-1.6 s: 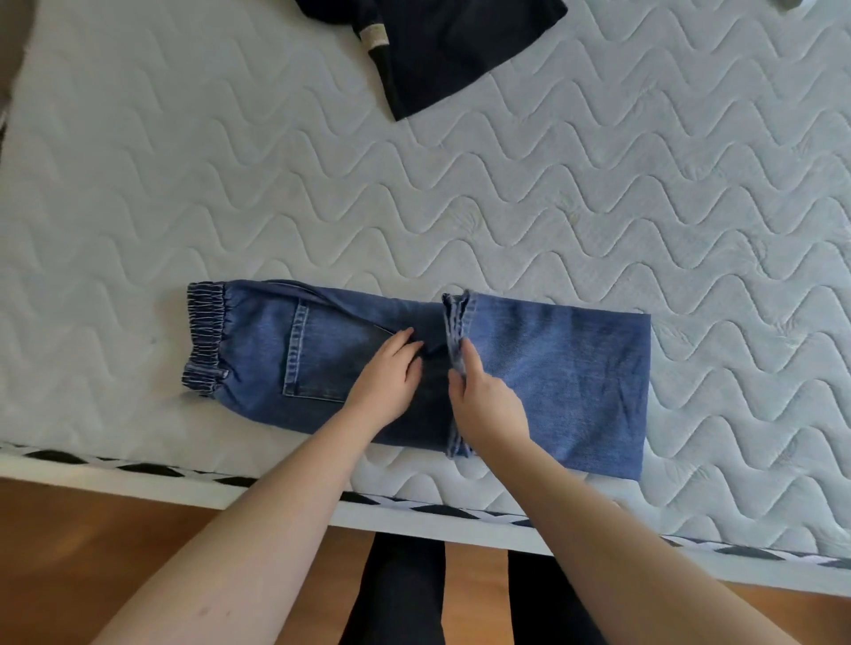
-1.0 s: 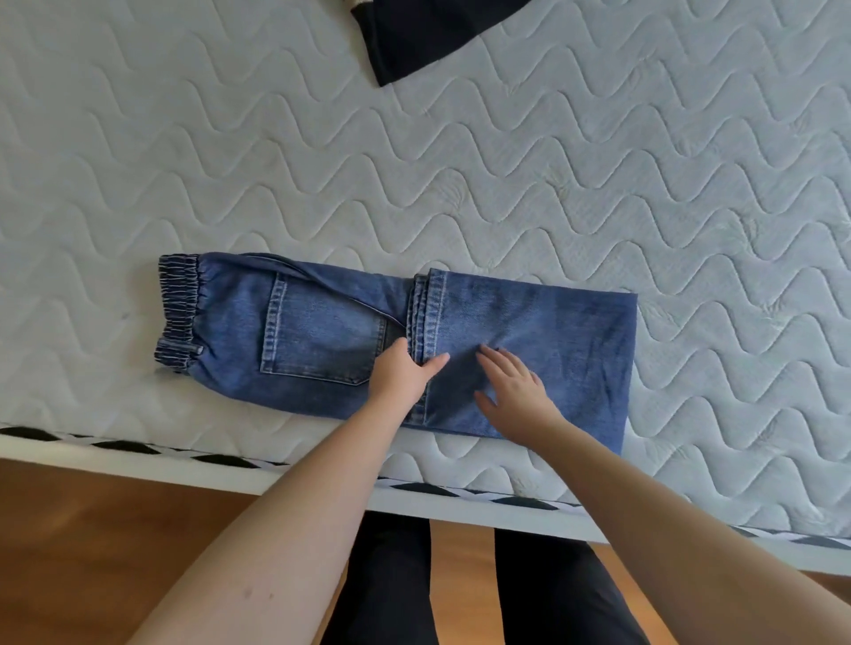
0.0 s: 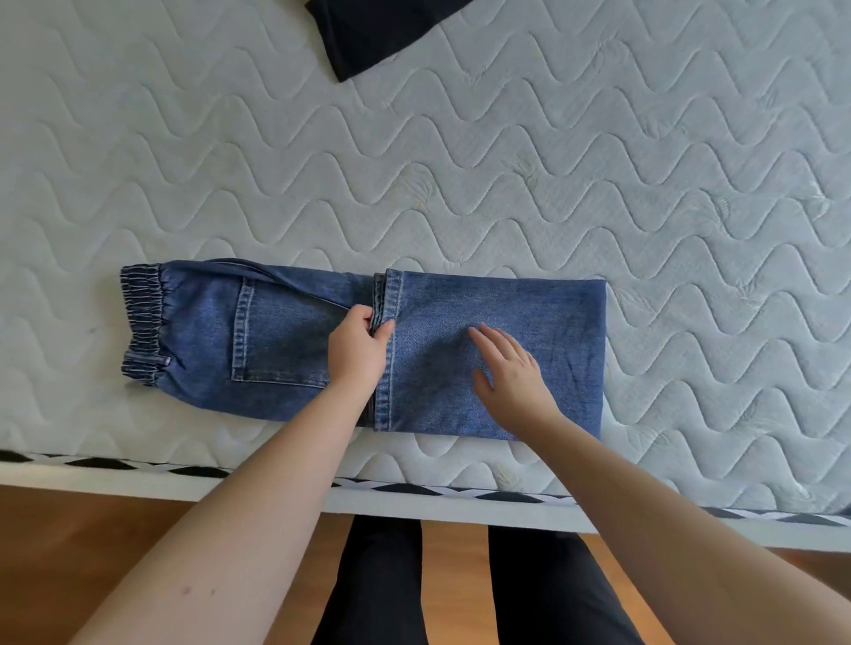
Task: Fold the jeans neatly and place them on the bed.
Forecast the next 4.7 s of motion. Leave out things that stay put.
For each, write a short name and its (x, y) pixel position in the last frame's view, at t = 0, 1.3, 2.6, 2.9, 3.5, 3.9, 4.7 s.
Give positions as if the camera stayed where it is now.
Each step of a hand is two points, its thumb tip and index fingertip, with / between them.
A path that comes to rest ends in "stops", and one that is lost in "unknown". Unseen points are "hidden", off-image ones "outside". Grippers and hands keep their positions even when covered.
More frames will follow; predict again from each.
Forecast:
blue jeans: (379, 346) (372, 346) (379, 344) (375, 345) (369, 348) (361, 350) (465, 360)
left hand: (388, 321)/(374, 315) (504, 351)/(513, 303) (387, 378)/(373, 383) (323, 361)/(322, 361) (181, 326)/(158, 329) (175, 358)/(155, 320) (514, 363)/(507, 291)
right hand: (478, 369)/(475, 327) (584, 367)/(600, 361) (418, 337)/(406, 311) (409, 320)/(392, 298) (399, 312)/(386, 301) (396, 317)/(383, 303) (551, 314)/(522, 322)

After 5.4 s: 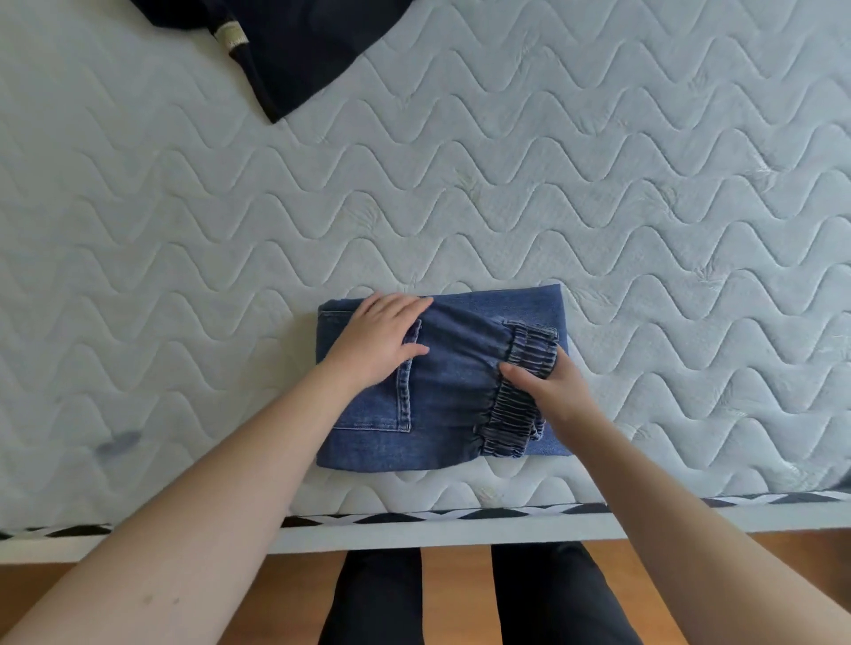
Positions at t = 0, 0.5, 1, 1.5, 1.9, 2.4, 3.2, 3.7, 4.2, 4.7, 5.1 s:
blue jeans: (443, 382) (448, 378) (450, 374) (449, 372) (441, 365) (443, 371) (439, 375) (450, 375) (445, 377) (502, 402) (745, 528)
left hand: (427, 344)/(427, 293) (457, 334)/(442, 305) (455, 348)/(460, 308) (464, 353)/(459, 305) (523, 426)/(526, 370) (497, 402)/(499, 367) (515, 437)/(519, 382) (336, 368)/(310, 343) (358, 372)/(343, 368) (400, 410)/(358, 356) (546, 508)/(459, 370)
right hand: (501, 369)/(511, 352) (507, 343)/(531, 328) (500, 347)/(510, 306) (487, 345)/(500, 305) (569, 373)/(562, 360) (522, 414)/(541, 391) (572, 392)/(570, 381) (525, 353)/(556, 354) (491, 372)/(533, 346) (575, 392)/(620, 360) outside

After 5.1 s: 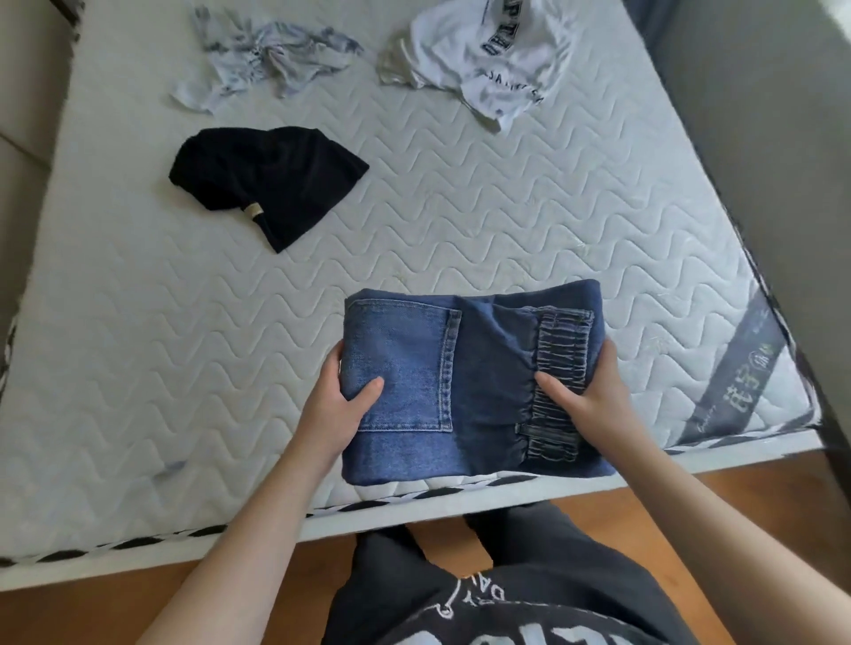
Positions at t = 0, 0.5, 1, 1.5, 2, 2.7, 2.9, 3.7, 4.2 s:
blue jeans: (473, 386) (480, 464) outside outside outside outside outside outside outside
left hand: (383, 378)/(354, 339) (351, 451)/(313, 385) outside/(387, 520) outside outside outside outside outside outside
right hand: (539, 376)/(575, 347) (578, 446)/(674, 369) outside outside unknown

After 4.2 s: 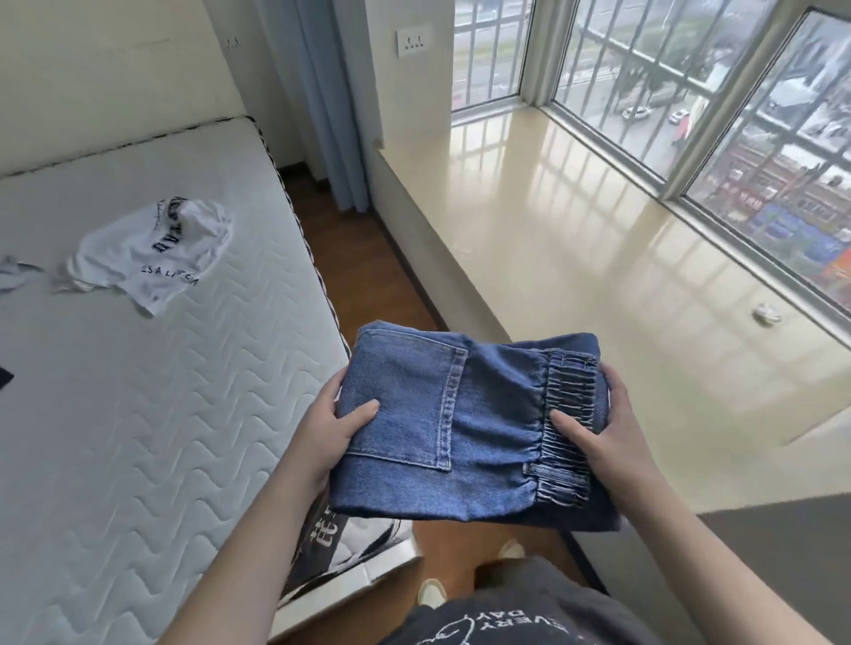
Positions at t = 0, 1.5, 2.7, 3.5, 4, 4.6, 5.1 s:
blue jeans: (473, 426) (283, 224) (237, 292) (248, 334) (244, 342) stops
left hand: (379, 407)/(366, 369) (226, 253)/(209, 241) (194, 320)/(173, 311) (202, 343)/(196, 361) (199, 358)/(185, 366) (231, 342)/(209, 339) (262, 356)/(242, 363)
right hand: (547, 416)/(587, 361) (322, 209)/(337, 183) (277, 291)/(287, 294) (277, 318)/(303, 301) (289, 325)/(303, 308) (255, 342)/(243, 328) (288, 336)/(278, 325)

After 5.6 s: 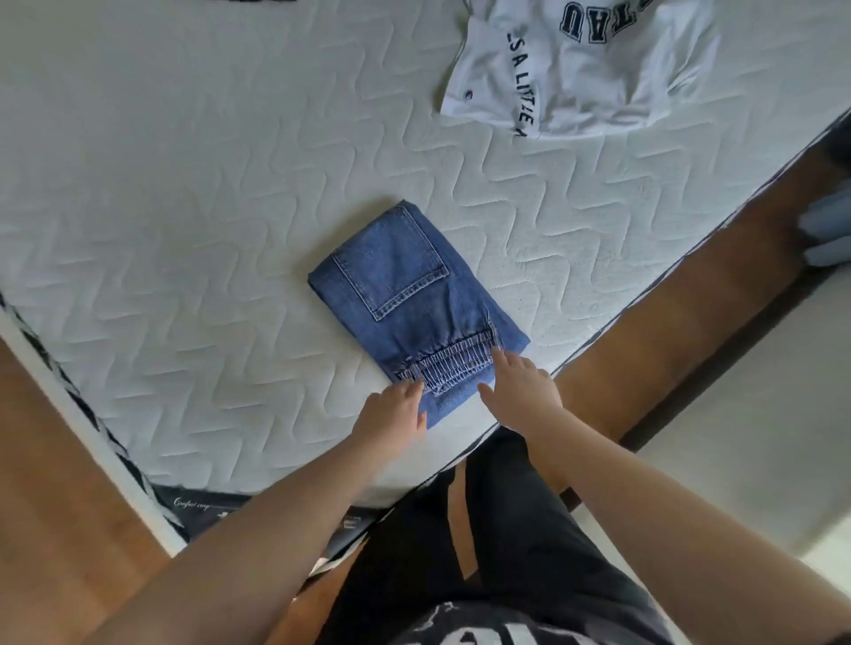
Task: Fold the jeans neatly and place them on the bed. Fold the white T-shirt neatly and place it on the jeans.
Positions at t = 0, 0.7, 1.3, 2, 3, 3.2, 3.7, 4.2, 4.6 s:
left hand: (422, 410)/(417, 378) (564, 456)/(552, 355) outside outside outside outside outside/(805, 10) (785, 20)/outside (737, 56)/(714, 27)
right hand: (480, 380)/(497, 344) (680, 487)/(703, 406) outside outside outside outside outside outside (779, 11)/outside

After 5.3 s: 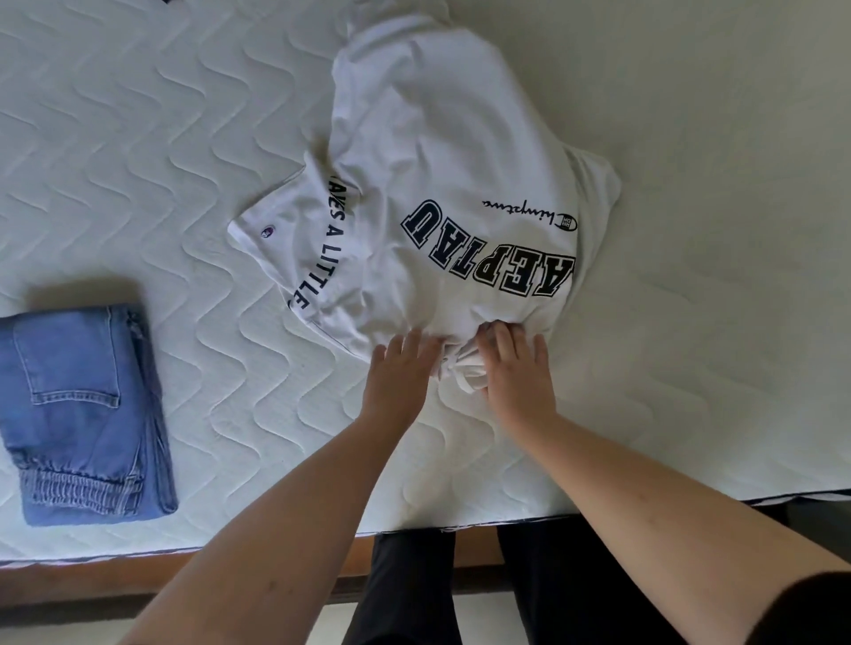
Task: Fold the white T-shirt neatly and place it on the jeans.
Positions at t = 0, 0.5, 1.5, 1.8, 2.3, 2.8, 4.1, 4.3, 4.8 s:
white T-shirt with black lettering: (432, 206) (442, 234) (462, 637) (472, 504) (473, 397) (473, 286) (455, 289) (457, 295) (458, 298)
left hand: (412, 370)/(429, 333) (405, 363)/(408, 371) unknown
right hand: (491, 375)/(486, 329) (515, 366)/(511, 361) unknown

